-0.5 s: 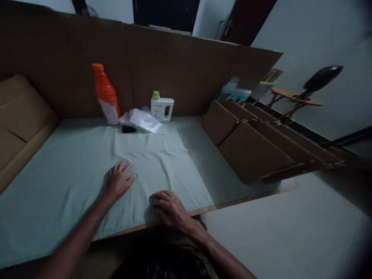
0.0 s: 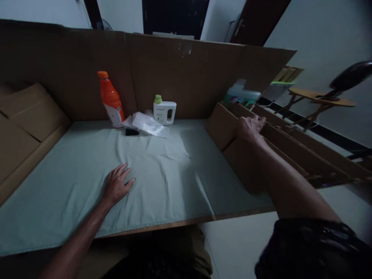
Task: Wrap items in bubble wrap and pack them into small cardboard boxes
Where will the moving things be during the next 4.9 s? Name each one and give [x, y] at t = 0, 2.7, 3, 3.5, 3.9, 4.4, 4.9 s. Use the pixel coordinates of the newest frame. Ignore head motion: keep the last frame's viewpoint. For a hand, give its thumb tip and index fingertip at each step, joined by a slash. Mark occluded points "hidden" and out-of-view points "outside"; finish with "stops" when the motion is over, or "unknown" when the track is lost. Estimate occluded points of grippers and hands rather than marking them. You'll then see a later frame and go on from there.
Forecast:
small cardboard box with flat red packets: [231, 126] [127, 151] [129, 149] [136, 136] [138, 133] stops
bubble wrap strip: [149, 125] [158, 130] [186, 148] [185, 147] [186, 147] [150, 194] [148, 193]
left hand: [132, 178]/[132, 170] [115, 171]/[108, 164] [117, 170]/[109, 162] [124, 155]/[119, 148] [124, 164]/[113, 155] [139, 213]/[141, 188] [139, 212]/[141, 209]
right hand: [231, 113]/[234, 125] [169, 133]/[169, 137] [197, 153]/[195, 145] [156, 155]/[157, 141] [178, 155]/[175, 153] [165, 206]/[157, 209] [162, 210]/[160, 206]

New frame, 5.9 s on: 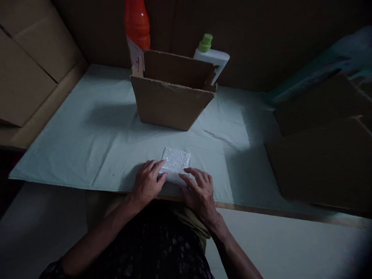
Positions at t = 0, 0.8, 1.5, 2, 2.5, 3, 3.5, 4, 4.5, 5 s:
small cardboard box with flat red packets: [171, 91] [171, 91] [174, 92] [172, 91] [172, 89] [203, 110] [115, 117] [97, 106] [80, 66] [74, 58]
bubble wrap strip: [175, 164] [171, 180] [228, 81] [205, 86] [191, 90] [212, 111] [142, 114] hidden hidden hidden
left hand: [164, 170]/[167, 162] [169, 173]/[168, 167] [149, 104]/[161, 101] [150, 104]/[161, 100] [144, 111]/[126, 82] [167, 131]/[162, 110] [93, 126]/[89, 114] [87, 135]/[85, 125] [82, 105]/[80, 99] [89, 110]/[80, 99]
right hand: [180, 181]/[178, 174] [180, 181]/[180, 175] [240, 83]/[236, 81] [178, 98]/[181, 96] [234, 93]/[230, 90] [202, 136]/[205, 136] [146, 152]/[148, 128] [133, 144]/[131, 125] [105, 104]/[108, 97] [93, 87]/[100, 87]

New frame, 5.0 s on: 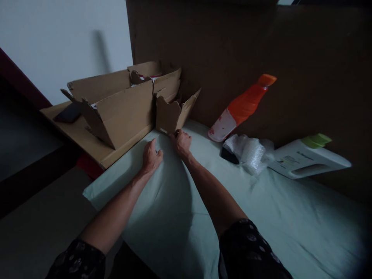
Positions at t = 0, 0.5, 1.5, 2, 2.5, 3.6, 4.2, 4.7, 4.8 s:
small cardboard box with a snack bag: hidden hidden hidden hidden hidden [260, 234] [260, 204] [257, 196] [257, 196]
bubble wrap strip: hidden hidden hidden hidden hidden outside [358, 277] [310, 256] [325, 274]
left hand: [159, 150]/[156, 139] [158, 151]/[157, 142] [206, 231]/[205, 214] [220, 246]/[219, 215] unknown
right hand: [172, 133]/[175, 134] [179, 170]/[180, 160] unknown

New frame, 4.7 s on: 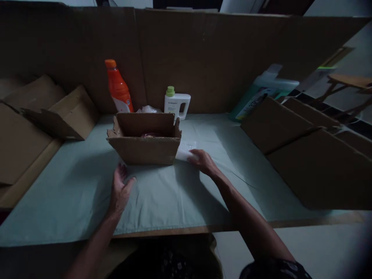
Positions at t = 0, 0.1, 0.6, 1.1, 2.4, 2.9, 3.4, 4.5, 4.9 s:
bubble wrap strip: [186, 152] [190, 155] [193, 179] [190, 177] [191, 169] [192, 172] [190, 171] [191, 172] [191, 175]
left hand: [133, 175]/[122, 163] [131, 178]/[119, 166] [135, 156]/[127, 146] [133, 189]/[127, 176] [186, 203]/[189, 190] [187, 212]/[190, 200] [194, 160]/[195, 156] [182, 208]/[188, 188] [183, 194]/[182, 179]
right hand: [189, 158]/[188, 152] [195, 167]/[191, 159] [172, 152]/[168, 142] [199, 204]/[195, 194] [195, 150]/[194, 142] [186, 158]/[184, 150] [190, 170]/[186, 162] [208, 198]/[202, 197] [214, 209]/[207, 202]

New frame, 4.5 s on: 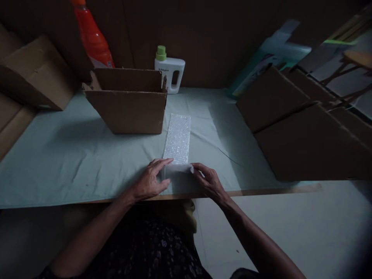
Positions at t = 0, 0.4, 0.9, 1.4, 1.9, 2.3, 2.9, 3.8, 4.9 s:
bubble wrap strip: [178, 145] [178, 148] [177, 149] [175, 154] [175, 157] [175, 158] [175, 164] [175, 165] [166, 177]
left hand: [165, 177]/[173, 160] [168, 166]/[169, 153] [167, 177]/[173, 165] [166, 171]/[170, 161] [166, 179]/[172, 170] [166, 170]/[168, 164] [165, 176]/[168, 167] [166, 166]/[165, 158] [158, 176]/[154, 159]
right hand: [191, 168]/[186, 168] [195, 178]/[190, 172] [186, 176]/[179, 174] [187, 180]/[182, 175] [184, 179]/[179, 175] [185, 178]/[184, 168] [183, 181]/[180, 172] [181, 177]/[178, 166] [172, 180]/[175, 174]

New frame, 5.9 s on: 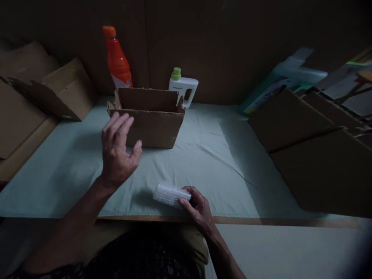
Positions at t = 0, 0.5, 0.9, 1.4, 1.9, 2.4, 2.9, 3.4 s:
small cardboard box with a snack bag: [148, 118] [150, 121] [144, 141] [145, 140] [144, 142] [147, 140] stops
bubble wrap strip: [171, 195] [172, 197] [176, 219] [178, 215] [157, 186] [137, 160] [120, 137] [122, 133]
left hand: [141, 142]/[136, 117] [133, 121]/[139, 122] [123, 162]/[131, 159] [113, 165]/[121, 161] [114, 166]/[122, 159] [115, 165]/[123, 158] [116, 162]/[123, 155] [109, 164]/[94, 145]
right hand: [179, 198]/[181, 195] [181, 199]/[180, 196] [188, 216]/[185, 209] [189, 212]/[188, 205] unknown

